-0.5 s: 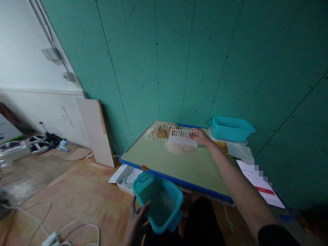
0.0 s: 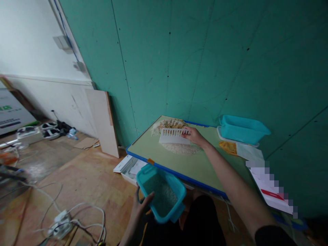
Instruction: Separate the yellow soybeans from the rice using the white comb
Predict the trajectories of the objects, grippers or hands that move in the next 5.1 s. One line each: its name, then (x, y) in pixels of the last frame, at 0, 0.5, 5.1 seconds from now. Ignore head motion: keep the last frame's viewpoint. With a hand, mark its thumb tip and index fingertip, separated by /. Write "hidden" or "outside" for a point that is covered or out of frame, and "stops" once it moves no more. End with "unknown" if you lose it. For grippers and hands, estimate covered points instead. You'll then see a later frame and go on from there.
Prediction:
white slotted comb: (175, 136) (180, 132) (202, 167)
small teal container with rice: (161, 193) (160, 193) (172, 190)
pile of white rice: (179, 148) (179, 150) (174, 156)
left hand: (152, 189)/(141, 184) (152, 189)/(140, 185) (166, 183)/(151, 180)
right hand: (179, 136)/(183, 134) (185, 132)/(191, 132) (209, 163)/(210, 156)

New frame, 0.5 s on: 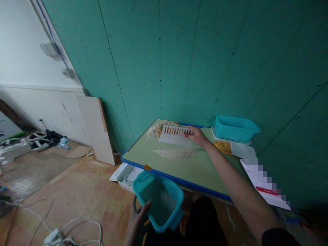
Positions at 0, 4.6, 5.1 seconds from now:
white slotted comb: (175, 135) (199, 169) (206, 156)
small teal container with rice: (158, 200) (171, 196) (169, 195)
pile of white rice: (175, 153) (171, 160) (171, 158)
left hand: (150, 197)/(138, 193) (164, 188)/(149, 186) unknown
right hand: (180, 135)/(186, 134) (205, 164)/(206, 157) (212, 154)/(214, 147)

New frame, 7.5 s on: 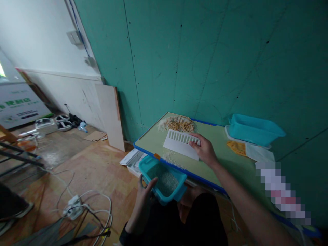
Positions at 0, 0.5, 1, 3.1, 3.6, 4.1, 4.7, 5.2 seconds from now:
white slotted comb: (182, 144) (174, 147) (170, 160) (207, 153) (195, 154) (184, 154) (184, 155) (202, 139)
small teal container with rice: (163, 178) (164, 179) (164, 179) hidden (171, 183) (170, 182) (169, 181) (165, 180)
pile of white rice: (173, 161) (173, 161) (173, 161) (173, 161) (177, 157) (174, 163) (175, 154) (176, 148)
right hand: (189, 142)/(187, 136) (185, 149)/(180, 143) (185, 162)/(177, 158) (214, 150)/(216, 144) (201, 150)/(203, 144) (190, 150)/(192, 143) (192, 150)/(194, 143) (209, 136)/(211, 131)

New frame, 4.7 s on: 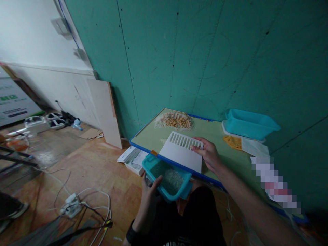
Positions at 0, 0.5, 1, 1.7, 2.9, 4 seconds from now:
white slotted comb: (182, 151) (200, 135) (189, 145) (180, 151) (169, 143) (183, 160)
small teal container with rice: (167, 177) (162, 176) (165, 175) hidden (157, 171) (167, 178)
pile of white rice: (173, 150) (173, 145) (171, 150) (166, 160) (162, 153) (173, 181)
right hand: (189, 146)/(191, 139) (206, 131)/(208, 127) (194, 142)/(197, 137) (186, 147)/(189, 140) (175, 139)/(178, 133) (196, 163)/(192, 158)

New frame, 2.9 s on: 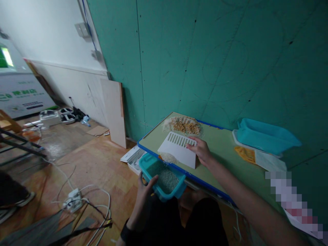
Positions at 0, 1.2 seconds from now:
white slotted comb: (178, 148) (194, 170)
small teal container with rice: (162, 176) (173, 185)
pile of white rice: (168, 158) (177, 188)
left hand: (156, 174)/(143, 170) (165, 181)/(153, 174)
right hand: (184, 145)/(187, 139) (209, 174)/(204, 168)

